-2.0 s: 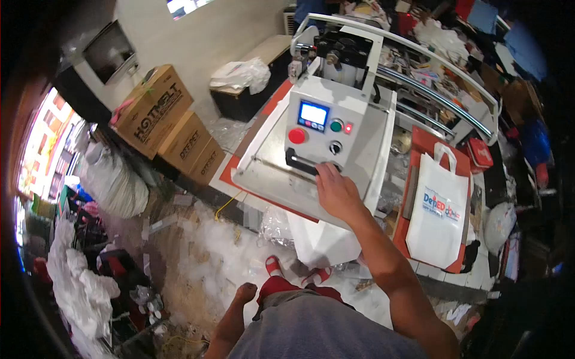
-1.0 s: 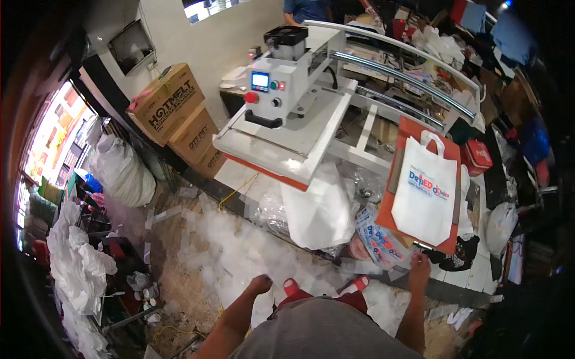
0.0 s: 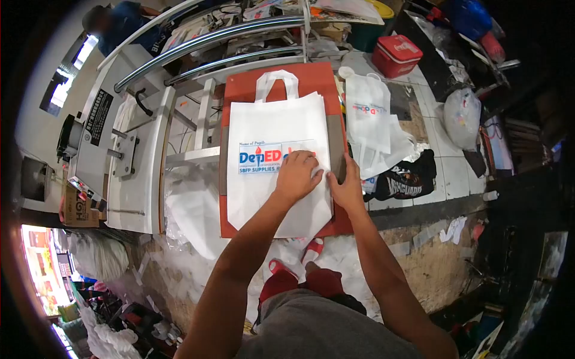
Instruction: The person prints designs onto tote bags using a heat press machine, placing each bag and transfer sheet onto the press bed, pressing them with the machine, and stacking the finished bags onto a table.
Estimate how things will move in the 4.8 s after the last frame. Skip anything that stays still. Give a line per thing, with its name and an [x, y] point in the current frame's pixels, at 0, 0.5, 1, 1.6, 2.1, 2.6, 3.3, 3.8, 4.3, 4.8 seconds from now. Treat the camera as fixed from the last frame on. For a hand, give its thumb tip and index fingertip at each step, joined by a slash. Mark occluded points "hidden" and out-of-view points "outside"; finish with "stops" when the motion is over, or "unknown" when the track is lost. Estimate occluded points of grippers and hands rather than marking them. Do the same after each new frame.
clear logo transfer film: [277, 157] [226, 157] [242, 282] hidden hidden hidden hidden hidden hidden hidden
white tote bag: [196, 214] [196, 214] [196, 214] [204, 222] [197, 229] [174, 265] [116, 72] [274, 170] [270, 172] [274, 167]
left hand: [319, 170]/[315, 161] [192, 167]/[194, 171] [236, 294]/[237, 295] [212, 301]/[212, 301] [205, 271]/[206, 271] [151, 272]/[146, 261] [90, 161]/[78, 142] [234, 207]/[231, 190] [238, 187]/[233, 166] [228, 177]/[220, 162]
right hand: [330, 173]/[348, 151] [330, 173]/[347, 153] [232, 269]/[238, 268] [228, 220]/[232, 218] [226, 236]/[228, 235] [207, 261]/[201, 243] [264, 104]/[208, 43] [325, 198]/[322, 187] [303, 179]/[304, 161] [318, 172]/[327, 158]

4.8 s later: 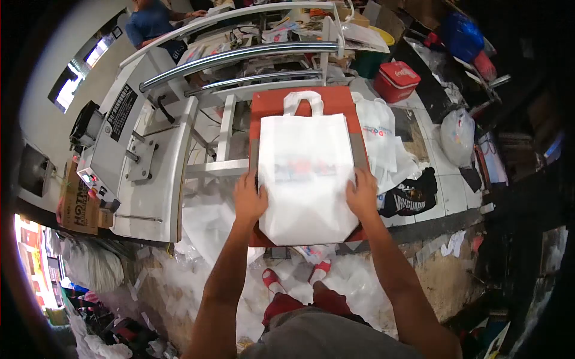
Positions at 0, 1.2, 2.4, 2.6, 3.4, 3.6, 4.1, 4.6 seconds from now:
clear logo transfer film: hidden hidden hidden hidden hidden [313, 249] [314, 196] [308, 168]
left hand: [262, 185]/[255, 170] [266, 205]/[262, 200] [216, 307]/[214, 305] [221, 307]/[220, 305] [249, 293]/[248, 291] [270, 291]/[268, 280] [270, 205]/[270, 196] [269, 185]/[266, 178]
right hand: [349, 181]/[356, 169] [358, 197]/[364, 194] [330, 236]/[335, 231] [334, 237]/[339, 232] [345, 241]/[349, 237] [334, 260]/[334, 258] [351, 184]/[350, 181] [338, 151]/[342, 147]

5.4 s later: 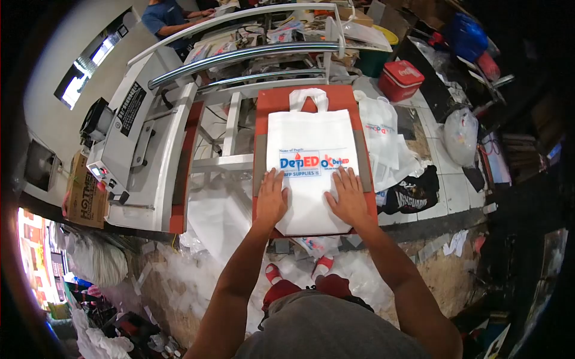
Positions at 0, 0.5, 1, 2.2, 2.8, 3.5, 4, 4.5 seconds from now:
white heat press head with control panel: [135, 149] [135, 149] [135, 149] [160, 136] [190, 131] [284, 129] [313, 108] [316, 107]
right hand: [329, 192]/[338, 172] [329, 192]/[337, 171] [329, 192]/[337, 172] [121, 212]/[112, 206] [153, 213]/[145, 209] [236, 203]/[234, 193] [287, 174]/[290, 164] [294, 184]/[303, 166]

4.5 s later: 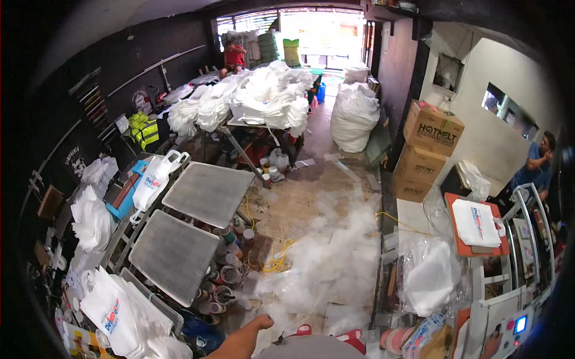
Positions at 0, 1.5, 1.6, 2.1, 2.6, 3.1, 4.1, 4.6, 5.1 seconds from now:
white tote bag: [429, 278] [429, 278] [429, 278] [429, 278] [429, 278] [429, 278] [429, 288] [426, 285] [458, 254]
left hand: [272, 321]/[268, 324] [322, 293]/[319, 293] [349, 275]/[346, 276] [458, 224]/[459, 223] [481, 235]/[485, 232] [480, 212]/[479, 211] [389, 235]/[387, 236] [409, 262]/[403, 260] [480, 211]/[486, 207]
right hand: [493, 331]/[496, 334] [497, 333]/[498, 336] [496, 334]/[499, 337] [496, 331]/[499, 332] [479, 244]/[486, 250] [477, 244]/[485, 252] [433, 300]/[436, 305] [424, 302]/[425, 308] [490, 266]/[492, 267]

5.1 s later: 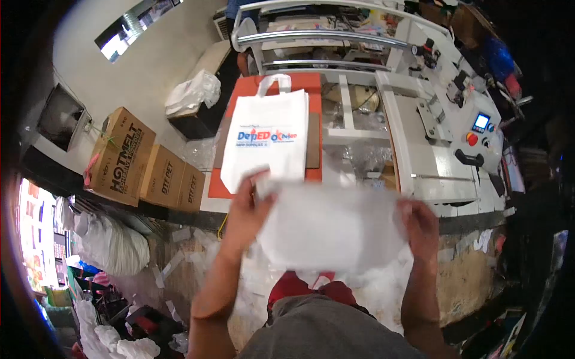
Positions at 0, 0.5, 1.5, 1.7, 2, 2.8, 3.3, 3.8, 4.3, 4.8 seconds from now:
white tote bag: [331, 226] [243, 44] [269, 142] stops
left hand: [274, 193]/[266, 169] [189, 98]/[188, 80] [253, 136]/[252, 122] [240, 141]/[236, 125] [219, 164]/[216, 156] [224, 169]/[221, 162] [222, 171]/[222, 165] [232, 277]/[227, 277] [289, 254]/[285, 252] [300, 198]/[292, 168]
right hand: [402, 207]/[399, 195] [301, 100]/[301, 86] [280, 138]/[286, 122] [283, 140]/[290, 124] [295, 164]/[307, 154] [299, 167]/[308, 161] [302, 167]/[312, 163] [414, 220]/[419, 214] [431, 221]/[434, 218] [373, 189]/[374, 185]

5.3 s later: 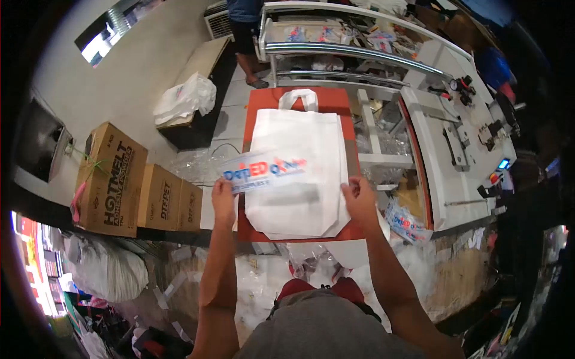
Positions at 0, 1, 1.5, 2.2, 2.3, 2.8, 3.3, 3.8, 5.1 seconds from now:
white heat press head with control panel: [463, 148] [463, 148] [463, 148] [463, 148] [463, 148] [463, 148] [463, 148] [471, 155] [377, 153]
clear logo transfer film: [262, 171] [284, 163] [308, 150] [298, 167] [297, 165] [299, 166] [300, 171] stops
left hand: [231, 178]/[234, 176] [274, 146]/[269, 132] [272, 149]/[267, 142] [270, 181]/[268, 170] [271, 183]/[269, 171] [270, 182]/[268, 170] [246, 186]/[240, 173] [232, 275]/[228, 271] [285, 294]/[284, 295]
right hand: [342, 185]/[351, 177] [317, 206]/[320, 188] unknown

